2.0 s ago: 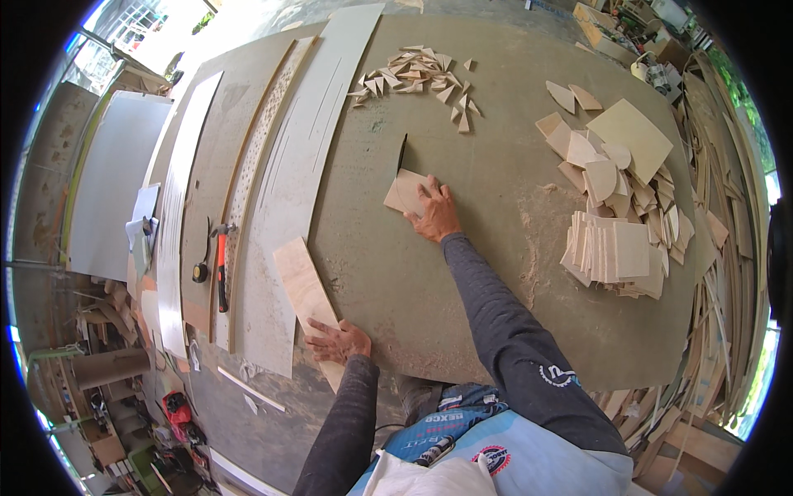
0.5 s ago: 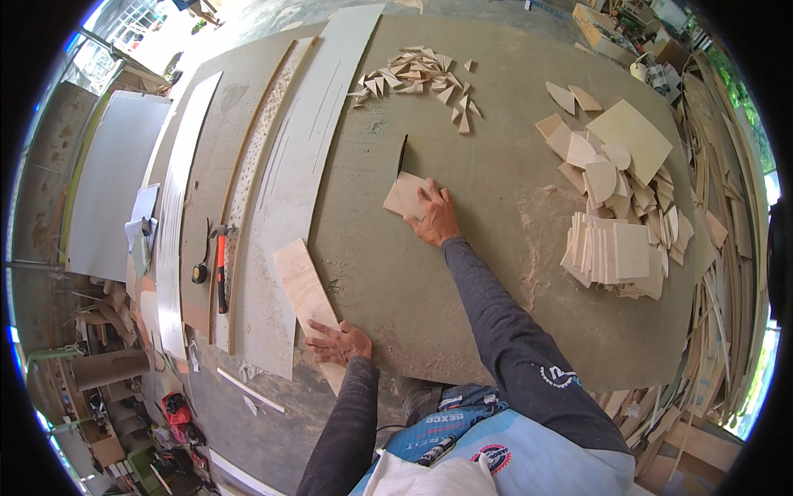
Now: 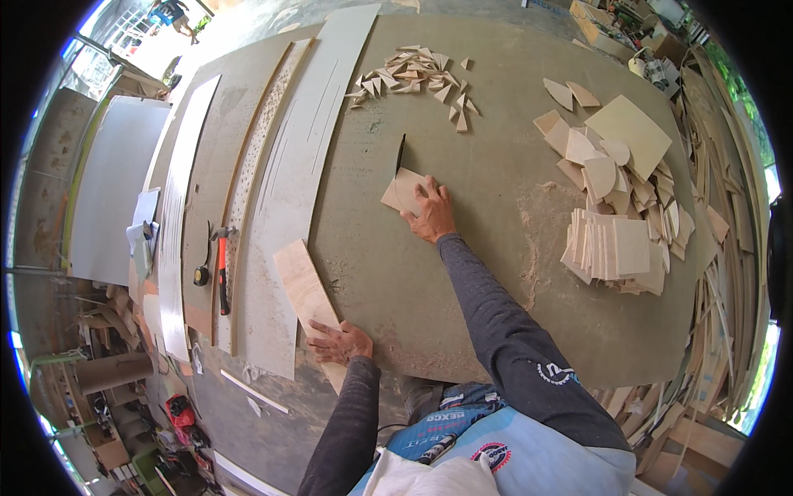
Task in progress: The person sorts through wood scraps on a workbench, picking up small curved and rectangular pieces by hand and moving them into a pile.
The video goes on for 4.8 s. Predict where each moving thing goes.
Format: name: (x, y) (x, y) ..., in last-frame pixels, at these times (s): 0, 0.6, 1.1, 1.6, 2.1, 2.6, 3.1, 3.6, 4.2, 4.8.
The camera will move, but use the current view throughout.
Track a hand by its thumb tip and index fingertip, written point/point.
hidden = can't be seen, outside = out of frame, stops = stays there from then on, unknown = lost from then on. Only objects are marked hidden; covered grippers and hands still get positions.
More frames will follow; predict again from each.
small plywood piece: (404, 191) (405, 191) (404, 191) (405, 188) (406, 182) (407, 175) (408, 168) (413, 183) (412, 191) (411, 190)
right hand: (405, 214)/(418, 186) (405, 213)/(418, 186) (408, 215)/(420, 186) (409, 211)/(420, 184) (409, 204)/(421, 176) (410, 197)/(422, 170) (410, 190)/(422, 164) (417, 211)/(424, 181) (420, 217)/(422, 190) (415, 216)/(421, 190)

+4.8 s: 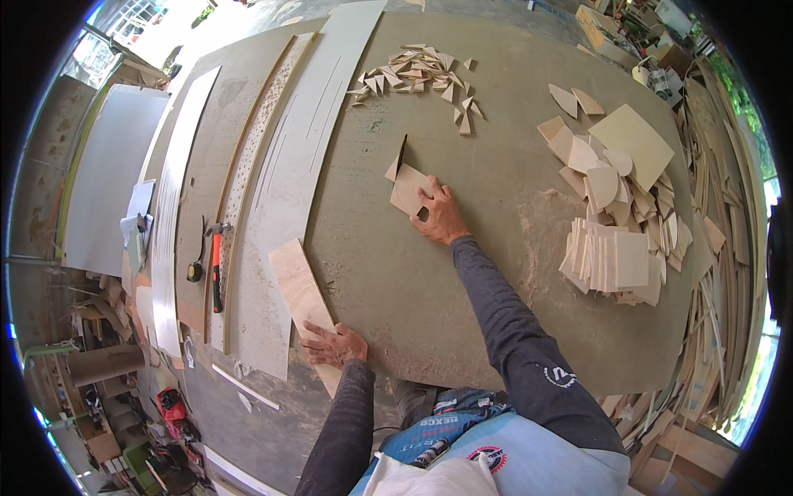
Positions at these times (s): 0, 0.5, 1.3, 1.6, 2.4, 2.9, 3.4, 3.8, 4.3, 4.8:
right hand: (415, 218)/(421, 191) (415, 220)/(421, 193) (411, 221)/(419, 195) (412, 217)/(421, 191) (408, 220)/(418, 195) (408, 216)/(419, 191) (407, 214)/(419, 189) (418, 215)/(417, 191) (415, 208)/(418, 191) (412, 197)/(425, 173)

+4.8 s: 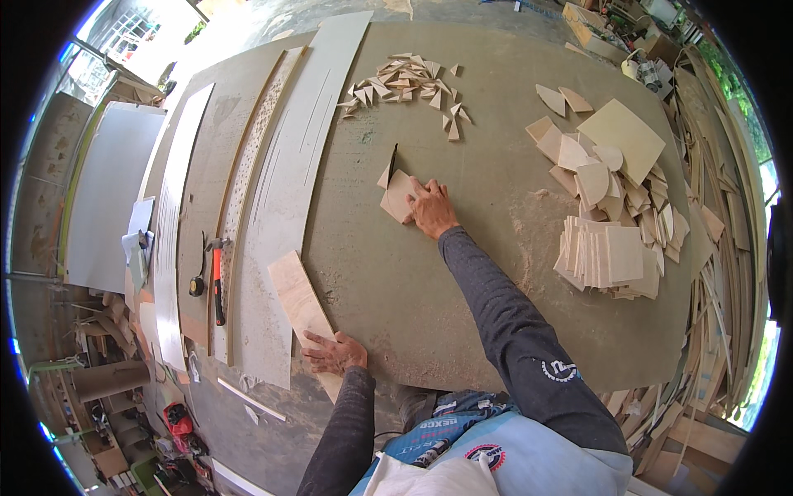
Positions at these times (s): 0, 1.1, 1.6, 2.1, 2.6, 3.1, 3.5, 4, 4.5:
small plywood piece: (400, 196) (401, 190) (400, 185) (400, 182) (411, 180) (404, 194) (404, 193) (403, 197) (403, 199)
right hand: (405, 205)/(416, 181) (407, 194)/(414, 181) (408, 190)/(415, 184) (407, 190)/(412, 187) (416, 198)/(418, 185) (411, 213)/(409, 196) (411, 212)/(409, 195) (413, 214)/(408, 200) (413, 215)/(407, 202)

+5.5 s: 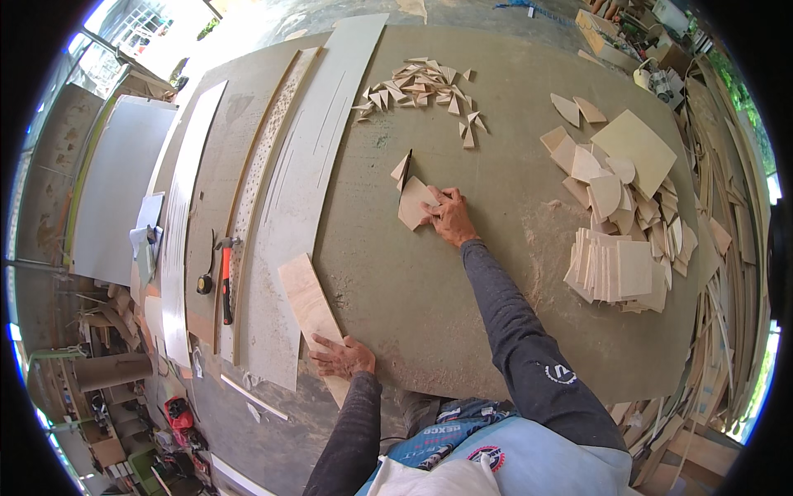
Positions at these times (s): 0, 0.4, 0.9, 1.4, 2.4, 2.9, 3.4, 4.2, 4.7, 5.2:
small plywood piece: (416, 203) (416, 202) (417, 200) (416, 198) (417, 195) (418, 193) (418, 192) (419, 190) (420, 187) (425, 173)
right hand: (426, 220)/(420, 206) (424, 219)/(421, 204) (421, 218)/(422, 203) (419, 218)/(422, 203) (419, 216)/(422, 202) (421, 214)/(423, 202) (421, 212)/(423, 200) (422, 210)/(422, 197) (422, 207)/(420, 196) (421, 191)/(425, 182)

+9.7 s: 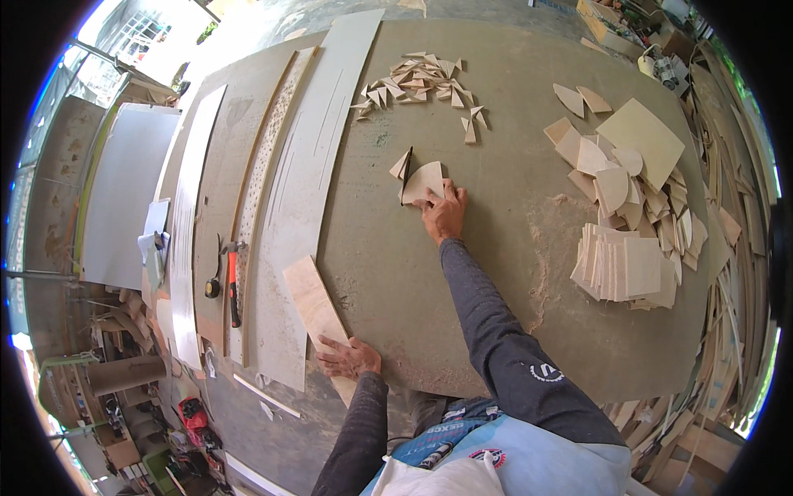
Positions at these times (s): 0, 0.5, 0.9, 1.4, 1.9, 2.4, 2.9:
small plywood piece: (425, 184) (426, 182) (428, 180) (467, 176) (523, 249) stops
long rectangular plywood board: (321, 326) (321, 328) (320, 327) (328, 324) (362, 292) (346, 255) (339, 207)
left hand: (351, 341)/(317, 339) (352, 340)/(317, 339) (351, 339)/(317, 338) (356, 341)/(323, 332) (381, 312)/(356, 287) (364, 272)/(342, 247) (348, 232)/(334, 203)
right hand: (418, 202)/(426, 191) (419, 200)/(426, 190) (418, 198)/(429, 189) (456, 191)/(466, 183) (510, 266)/(523, 255) stops

